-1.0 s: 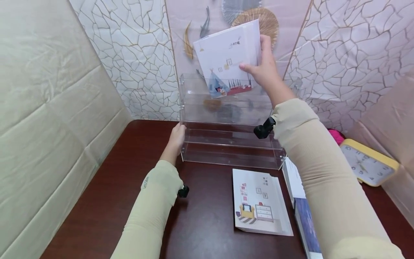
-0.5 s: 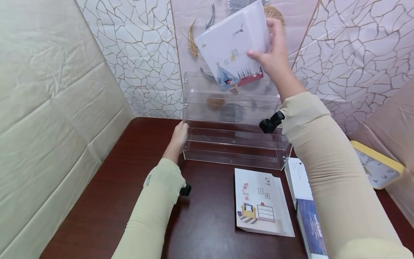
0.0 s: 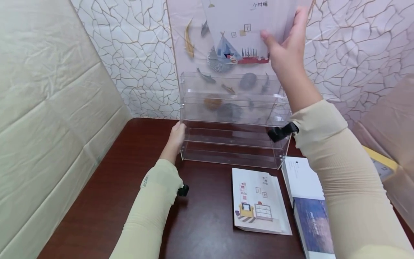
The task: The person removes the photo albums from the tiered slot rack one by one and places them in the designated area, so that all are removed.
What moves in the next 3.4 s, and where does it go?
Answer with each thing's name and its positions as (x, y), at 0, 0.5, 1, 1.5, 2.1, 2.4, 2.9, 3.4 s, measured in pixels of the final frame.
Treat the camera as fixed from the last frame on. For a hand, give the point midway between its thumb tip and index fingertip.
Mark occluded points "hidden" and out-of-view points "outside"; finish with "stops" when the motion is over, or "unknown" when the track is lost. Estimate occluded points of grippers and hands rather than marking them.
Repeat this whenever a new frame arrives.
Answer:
white photo albums with blue tent illustration: (245, 23) (235, 77) (225, 164) (221, 187) (212, 188) (202, 188) (199, 192) (198, 192)
right hand: (275, 25) (260, 82) (244, 155) (238, 175) (232, 174) (226, 178) (222, 184) (221, 182)

